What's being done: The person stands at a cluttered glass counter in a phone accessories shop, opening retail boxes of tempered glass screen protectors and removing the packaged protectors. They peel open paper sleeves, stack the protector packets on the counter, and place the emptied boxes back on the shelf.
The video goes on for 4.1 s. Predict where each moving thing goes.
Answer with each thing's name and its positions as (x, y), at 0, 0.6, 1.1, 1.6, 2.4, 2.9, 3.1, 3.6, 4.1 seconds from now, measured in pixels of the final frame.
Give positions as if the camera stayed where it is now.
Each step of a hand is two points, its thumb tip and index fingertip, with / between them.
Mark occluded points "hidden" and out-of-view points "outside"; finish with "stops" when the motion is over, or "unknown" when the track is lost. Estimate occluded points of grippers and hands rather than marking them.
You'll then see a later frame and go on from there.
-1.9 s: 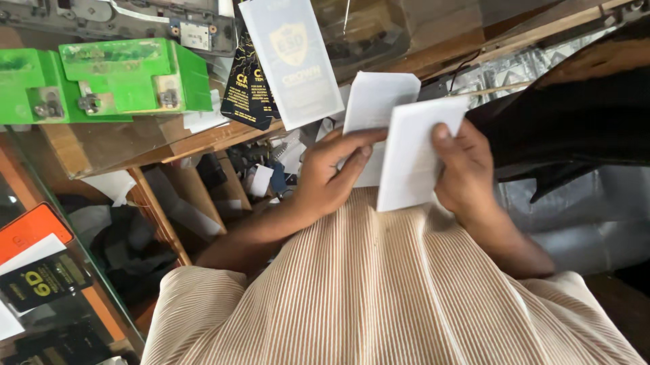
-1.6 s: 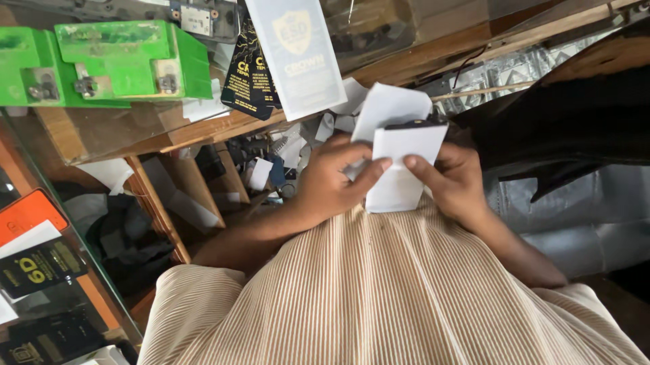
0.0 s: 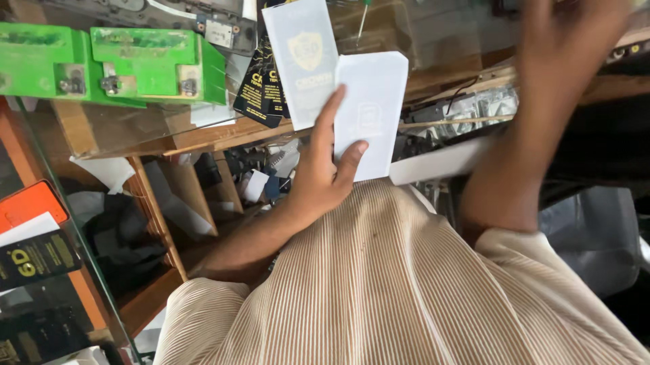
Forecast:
white paper sleeve: (368, 117) (389, 179) (405, 151) (396, 154) hidden hidden hidden hidden hidden
translucent white sleeve showing a crown logo: (304, 63) (304, 63) (304, 63) (304, 63) (304, 63) (316, 60) (315, 62) (369, 103) (400, 102)
stack of dark screen protectors with gold print: hidden (399, 134) (390, 136) (383, 134) (423, 51) (492, 5) (478, 8) stops
black ESD Crown screen protector: hidden hidden hidden hidden hidden hidden hidden (357, 31) (423, 39)
dark gray screen protector: hidden hidden hidden hidden hidden hidden hidden (315, 94) (308, 116)
left hand: (365, 146)/(342, 94) (377, 175)/(369, 176) (397, 144)/(392, 136) (379, 138)/(374, 130) (329, 117)/(326, 105) (310, 124)/(321, 134) (308, 118)/(320, 130) (364, 182)/(366, 181) (311, 122)/(301, 101)

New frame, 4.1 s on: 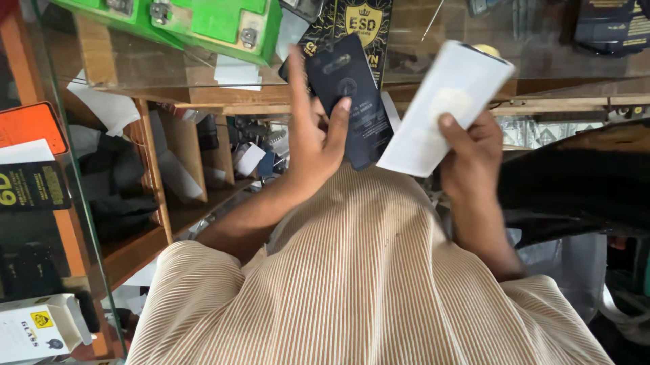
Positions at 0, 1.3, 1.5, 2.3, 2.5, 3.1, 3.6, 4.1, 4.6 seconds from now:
black ESD Crown screen protector: (485, 52) (319, 145) (316, 155) (327, 156) (335, 151) (347, 159) (356, 160) (353, 171) hidden
dark gray screen protector: (350, 101) (277, 71) (275, 76) (315, 86) hidden hidden hidden hidden hidden
screen protector with yellow diamond pattern: (361, 24) (361, 24) (367, 38) (393, 49) (480, 34) (421, 98) (429, 104) (395, 161) (328, 161)
black ESD Crown screen protector: (338, 59) (338, 59) (338, 59) (338, 59) (338, 59) (338, 59) (338, 59) (338, 59) (367, 64)
left hand: (352, 109)/(348, 85) (293, 109)/(284, 122) (283, 112)/(277, 128) (334, 142)/(295, 96) (345, 148)/(327, 115) (329, 136)/(340, 120) (350, 129)/(354, 117) (358, 160)/(375, 134) (318, 162)/(356, 132)
right hand: (444, 118)/(448, 104) (384, 136)/(399, 94) (366, 99)/(357, 83) (420, 86)/(420, 87) (529, 63)/(545, 55) (490, 89)/(489, 73) (472, 104)/(465, 89) (424, 140)/(430, 115) (388, 98)/(381, 86)

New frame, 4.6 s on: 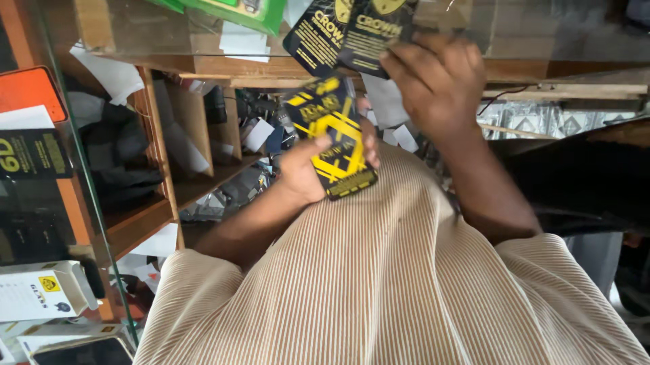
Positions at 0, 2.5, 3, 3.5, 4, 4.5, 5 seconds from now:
stack of dark screen protectors with gold print: outside outside (623, 36) (595, 56) (391, 131) (427, 214) (345, 216)
black ESD Crown screen protector: (378, 30) (380, 171) (385, 160) (391, 106) hidden hidden hidden
left hand: (322, 140)/(364, 109) (357, 208)/(402, 181) (362, 196)/(409, 163) (381, 112)/(418, 96) (386, 144)/(430, 126) (381, 247)/(443, 223) (358, 252)/(377, 208)

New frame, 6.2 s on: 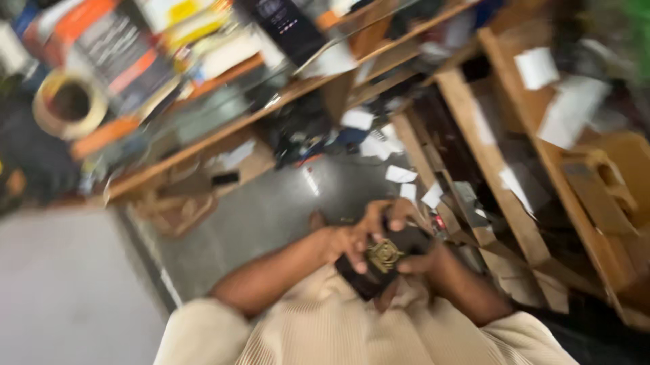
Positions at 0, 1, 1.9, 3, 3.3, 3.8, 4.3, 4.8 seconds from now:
stack of dark screen protectors with gold print: (384, 255) (426, 149) (495, 124) (581, 160) (606, 143) (637, 129) outside (513, 134)
white GLASS retail box: outside outside outside (478, 109) (487, 105) (536, 95) (555, 114) (525, 122)
left hand: (372, 254)/(402, 245) (421, 200)/(409, 159) outside (457, 153)/(499, 73) (464, 150)/(510, 68) (509, 145)/(568, 48) (533, 169)/(562, 60) (493, 188)/(505, 78)
right hand: (398, 270)/(393, 228) (433, 145)/(432, 104) (537, 91)/(504, 74) (568, 190)/(638, 151) (580, 178)/(634, 109) outside outside (641, 165)/outside

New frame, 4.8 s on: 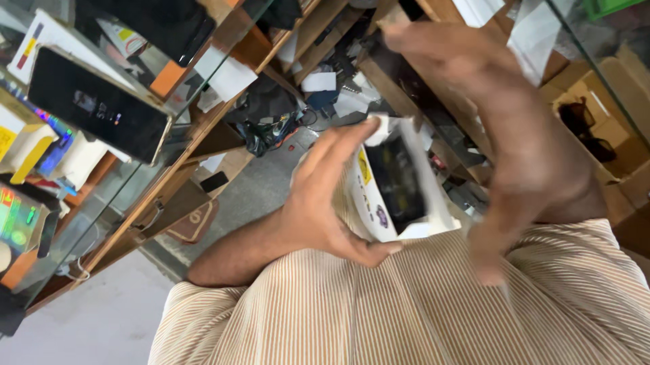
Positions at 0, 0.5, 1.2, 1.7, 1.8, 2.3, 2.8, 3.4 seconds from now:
stack of dark screen protectors with gold print: (396, 182) (369, 151) hidden hidden hidden hidden hidden hidden
white GLASS retail box: (391, 188) (368, 174) (365, 181) (374, 189) (372, 191) (377, 196) (389, 213) (363, 68)
left hand: (393, 241)/(366, 123) (398, 216)/(320, 131) (329, 166)/(306, 128) (341, 182)/(338, 167) (347, 188)/(339, 169) (363, 226)/(353, 186) (368, 241)/(349, 211) (328, 100)/(275, 110)
right hand: (493, 278)/(453, 81) (421, 196)/(450, 110) (400, 167)/(442, 102) (410, 173)/(413, 155) (412, 184)/(414, 160) (408, 208)/(412, 176) (419, 233)/(511, 149) (376, 135)/(412, 103)

